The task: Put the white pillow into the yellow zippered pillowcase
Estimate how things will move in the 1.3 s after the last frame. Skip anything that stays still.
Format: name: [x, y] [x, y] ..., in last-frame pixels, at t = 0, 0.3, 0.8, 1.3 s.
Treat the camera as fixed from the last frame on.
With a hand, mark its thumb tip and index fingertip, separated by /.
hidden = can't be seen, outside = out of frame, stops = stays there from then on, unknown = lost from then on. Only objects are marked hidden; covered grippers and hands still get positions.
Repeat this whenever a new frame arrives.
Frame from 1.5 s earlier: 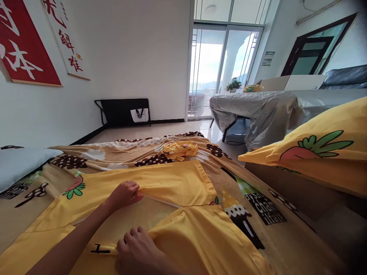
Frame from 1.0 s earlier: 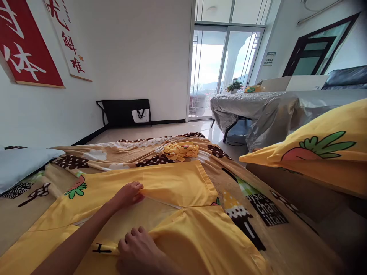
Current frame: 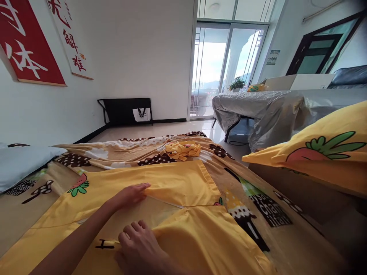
left hand: [145, 196]/[151, 186] [143, 200]/[151, 191] [129, 198]/[131, 186] [151, 197]/[155, 186]
right hand: [114, 259]/[122, 249] [136, 222]/[137, 211] [155, 213]/[157, 194] outside/[107, 254]

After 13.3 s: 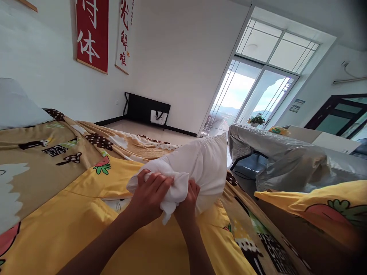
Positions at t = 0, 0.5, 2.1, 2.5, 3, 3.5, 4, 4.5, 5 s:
white pillow: [189, 174] [177, 168] [194, 192] [173, 179] [144, 173] [101, 190] [161, 205] [196, 215] [197, 216]
left hand: [165, 191]/[172, 179] [159, 184]/[165, 182] outside [174, 238]/[169, 242] [129, 243]/[121, 259] [37, 192]/[2, 211] [89, 183]/[97, 160] [117, 195]/[129, 186] [129, 195]/[137, 194]
right hand: [175, 188]/[174, 190] [171, 198]/[168, 175] [204, 209]/[200, 206] [191, 186]/[184, 182] [174, 166]/[171, 170] [138, 167]/[124, 141] [178, 170]/[172, 172] [160, 196]/[155, 193] [159, 202]/[154, 188]

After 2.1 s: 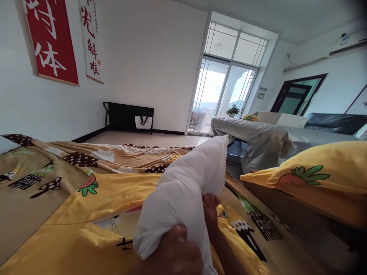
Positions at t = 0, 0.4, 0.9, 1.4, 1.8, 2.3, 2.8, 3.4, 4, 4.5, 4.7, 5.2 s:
yellow zippered pillowcase: [118, 229] [118, 229] [118, 229] [118, 229] [118, 229] [118, 229] [118, 229] [118, 229] [126, 251] [107, 269] [104, 271] [95, 274]
white pillow: [183, 191] [162, 184] [129, 186] [79, 217] [146, 215] [190, 212] [191, 213] [185, 215] [187, 222] [172, 221] [167, 220] [160, 216]
left hand: outside [169, 242]/[164, 247] [117, 261]/outside [1, 240]/outside [66, 213]/[72, 187] [107, 214]/[120, 201] [120, 211]/[129, 207] [103, 205]/[110, 205] [117, 222]/[128, 216] [120, 205]/[127, 203] [121, 203]/[126, 202] [119, 199]/[123, 202]
right hand: [196, 205]/[192, 203] [180, 187]/[174, 184] [159, 172]/[156, 177] [119, 183]/[101, 159] [162, 176]/[157, 178] [154, 204]/[148, 201] [153, 210]/[147, 197] [153, 202]/[153, 199] [166, 198]/[159, 195] [158, 207]/[150, 203] [154, 214]/[148, 208] [146, 214]/[140, 212]

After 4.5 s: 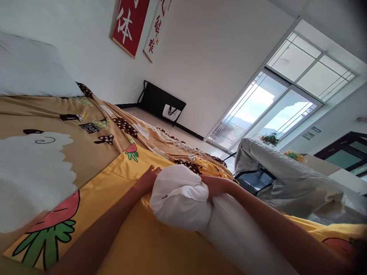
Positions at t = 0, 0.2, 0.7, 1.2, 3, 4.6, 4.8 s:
yellow zippered pillowcase: [138, 225] [133, 221] [126, 212] [122, 213] [156, 213] [155, 204] [154, 203]
white pillow: [221, 222] [215, 218] [204, 210] [206, 210] [224, 219] hidden [243, 219]
left hand: [162, 181]/[165, 182] [161, 180]/[163, 180] [161, 175]/[162, 179] [166, 177]/[172, 178] [169, 220]/[166, 215] [198, 226]/[195, 222] [192, 222]/[191, 217]
right hand: [206, 202]/[195, 194] [201, 206]/[192, 198] [190, 202]/[180, 197] [188, 204]/[178, 200] [192, 187]/[184, 180] unknown

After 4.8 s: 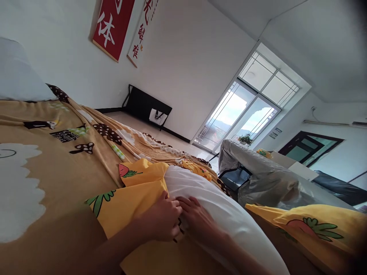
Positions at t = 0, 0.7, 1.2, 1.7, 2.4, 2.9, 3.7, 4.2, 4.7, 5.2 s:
yellow zippered pillowcase: [138, 214] [139, 220] [142, 233] [131, 220] [127, 225] [125, 225] [145, 199] [153, 184] [160, 194] [140, 217]
white pillow: [224, 218] [234, 227] [218, 240] [210, 230] [228, 242] [231, 239] [235, 252] [249, 247] [227, 252] [252, 270]
left hand: [177, 228]/[177, 223] [193, 252]/[194, 243] [170, 211]/[164, 216] [161, 195]/[165, 192] [160, 177]/[157, 175] [166, 179]/[166, 181] [184, 184]/[180, 186] [190, 175]/[188, 171] [198, 190]/[197, 189] [167, 201]/[163, 205]
right hand: [183, 219]/[173, 213] [196, 217]/[187, 207] [195, 210]/[186, 195] [177, 188]/[176, 180] [177, 209]/[168, 195] [168, 220]/[165, 213] [196, 203]/[190, 184] [196, 213]/[191, 205] [197, 194]/[193, 190] [200, 270]/[194, 250]

